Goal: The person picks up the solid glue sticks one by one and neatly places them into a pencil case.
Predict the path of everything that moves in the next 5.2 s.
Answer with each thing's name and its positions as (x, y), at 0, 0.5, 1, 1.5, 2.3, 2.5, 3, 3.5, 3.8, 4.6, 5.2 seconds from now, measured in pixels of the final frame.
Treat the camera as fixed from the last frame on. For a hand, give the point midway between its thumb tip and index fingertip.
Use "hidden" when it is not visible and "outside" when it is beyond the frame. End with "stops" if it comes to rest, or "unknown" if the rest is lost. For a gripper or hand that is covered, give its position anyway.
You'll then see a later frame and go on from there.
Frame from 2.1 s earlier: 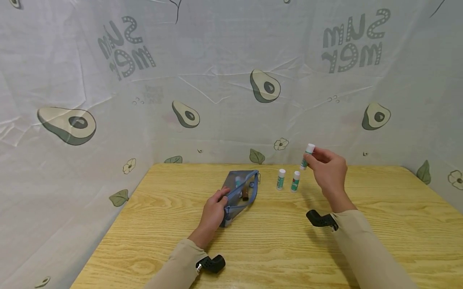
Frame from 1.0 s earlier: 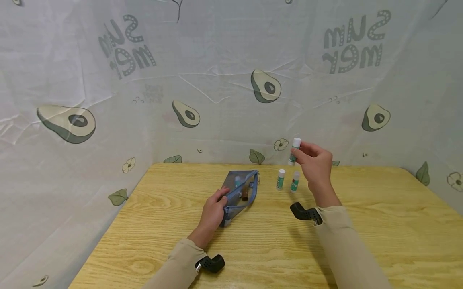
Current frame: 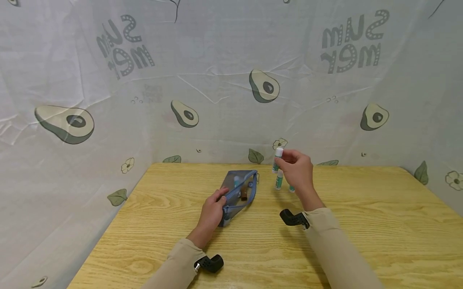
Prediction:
green and white glue stick: (277, 160) (264, 165) (259, 167) (258, 175) (251, 183) (251, 183) (244, 191) (240, 193) stops
right hand: (281, 156) (269, 160) (265, 163) (265, 170) (262, 180) (260, 181) (253, 184) (253, 183) (253, 183) (259, 168) (262, 162)

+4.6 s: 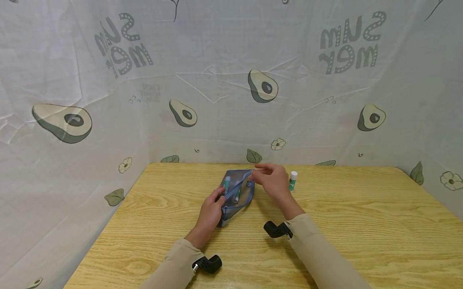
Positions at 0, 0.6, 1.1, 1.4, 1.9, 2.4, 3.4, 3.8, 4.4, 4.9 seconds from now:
right hand: (258, 168) (260, 162) (262, 162) (267, 158) (286, 152) (304, 152) (295, 172) stops

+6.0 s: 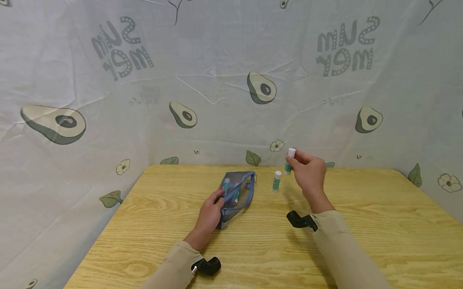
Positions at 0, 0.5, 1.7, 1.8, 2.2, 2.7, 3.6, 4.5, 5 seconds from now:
green and white glue stick: (289, 160) (286, 157) (264, 169) (262, 171) (253, 176) (250, 180) (246, 187) (244, 192) (240, 193)
right hand: (294, 152) (291, 148) (269, 163) (267, 165) (259, 169) (255, 173) (254, 182) stops

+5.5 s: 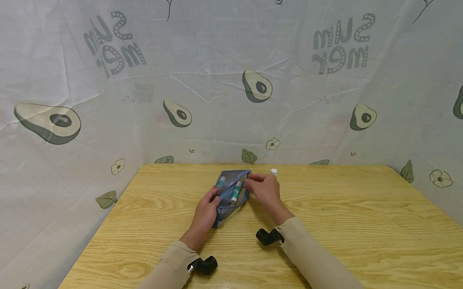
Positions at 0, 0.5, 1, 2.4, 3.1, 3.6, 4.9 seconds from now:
green and white glue stick: (273, 174) (273, 174) (273, 174) (273, 174) (273, 174) (270, 177) (256, 174)
right hand: (251, 178) (253, 168) (256, 163) (283, 149) (276, 165) (275, 170) (268, 170)

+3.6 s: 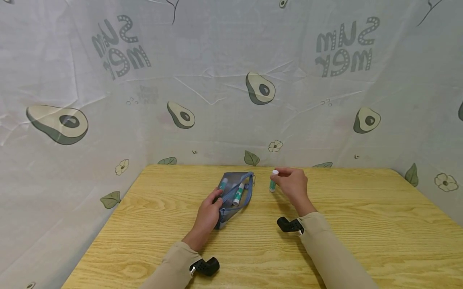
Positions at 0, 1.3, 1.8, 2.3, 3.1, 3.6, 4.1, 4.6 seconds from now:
green and white glue stick: (273, 181) (259, 177) (256, 179) (246, 182) (238, 181) stops
right hand: (277, 173) (271, 172) (266, 176) (258, 180) (252, 181) (260, 179) (254, 182) (255, 180)

